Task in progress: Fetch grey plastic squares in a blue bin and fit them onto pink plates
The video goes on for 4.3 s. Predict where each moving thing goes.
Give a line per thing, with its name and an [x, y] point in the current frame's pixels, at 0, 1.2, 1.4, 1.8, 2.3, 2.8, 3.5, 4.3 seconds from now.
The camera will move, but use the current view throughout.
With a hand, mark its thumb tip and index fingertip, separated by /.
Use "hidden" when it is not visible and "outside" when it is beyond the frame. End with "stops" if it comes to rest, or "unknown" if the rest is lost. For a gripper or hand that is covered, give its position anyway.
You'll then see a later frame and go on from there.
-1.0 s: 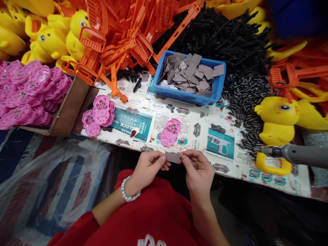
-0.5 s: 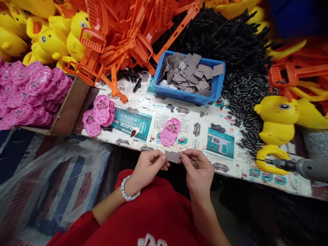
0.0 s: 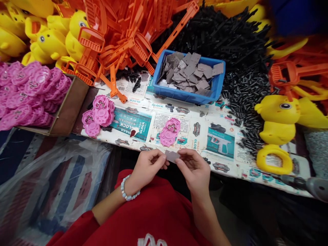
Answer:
grey plastic square: [172, 156] [169, 143] [168, 140] [168, 145] [166, 141] [166, 140] [164, 139] [164, 139]
left hand: [166, 156]/[167, 164] [165, 143]/[166, 142] [164, 142]/[164, 141] [165, 143]/[166, 143] [165, 144]/[168, 135] [164, 146]/[168, 131] [167, 144]/[168, 134] [167, 144]/[169, 135]
right hand: [176, 158]/[178, 154] [175, 140]/[175, 134] [172, 142]/[176, 135] [173, 143]/[169, 140] [168, 136]/[166, 136] [170, 145]/[170, 141] [168, 141]/[165, 141] [168, 140]/[165, 140]

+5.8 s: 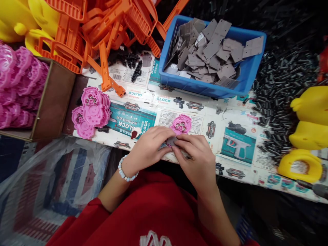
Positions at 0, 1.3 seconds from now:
right hand: [174, 144]/[173, 143] [180, 145]/[181, 147]

